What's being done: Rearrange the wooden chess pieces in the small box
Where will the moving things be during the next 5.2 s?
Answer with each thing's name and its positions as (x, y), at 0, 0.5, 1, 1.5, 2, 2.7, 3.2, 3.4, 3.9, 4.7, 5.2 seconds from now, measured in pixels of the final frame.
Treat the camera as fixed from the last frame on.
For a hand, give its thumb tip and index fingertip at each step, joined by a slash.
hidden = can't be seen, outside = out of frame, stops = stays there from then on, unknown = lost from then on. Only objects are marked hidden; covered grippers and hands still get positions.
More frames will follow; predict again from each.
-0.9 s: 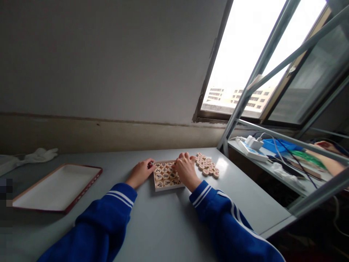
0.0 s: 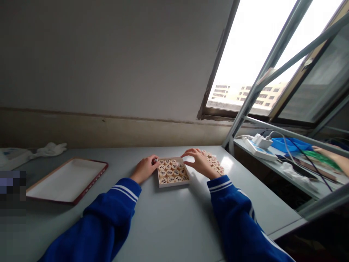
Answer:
round wooden chess piece: (181, 167) (180, 166) (197, 159) hidden hidden hidden hidden hidden hidden hidden hidden
round wooden chess piece: (182, 172) (182, 172) (182, 172) (181, 171) (194, 163) hidden hidden hidden hidden hidden hidden
round wooden chess piece: (184, 178) (184, 178) (184, 178) (184, 178) (184, 178) (181, 176) (182, 177) (183, 175) (202, 170) hidden hidden
round wooden chess piece: (173, 163) (173, 163) (173, 163) (173, 163) (173, 163) (173, 163) (173, 163) (173, 163) (173, 163) (175, 163) (194, 159)
right hand: (185, 161)/(183, 157) (180, 163)/(182, 162) (200, 161)/(198, 158) (181, 174)/(179, 171) (192, 163)/(191, 163) (180, 180)/(177, 174) (181, 179)/(182, 176) (182, 176)/(182, 174) (204, 170)/(202, 169) (178, 164)/(175, 162) (193, 157)/(192, 157)

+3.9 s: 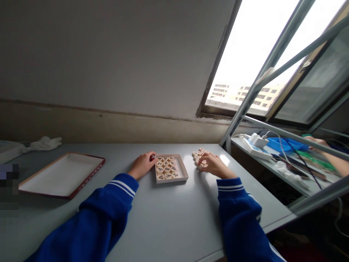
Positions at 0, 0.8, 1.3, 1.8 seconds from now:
round wooden chess piece: (171, 159) (173, 159) (192, 156) hidden
right hand: (202, 167)/(199, 166) (176, 161)/(173, 158) (191, 154)/(190, 154) (176, 163)/(168, 164)

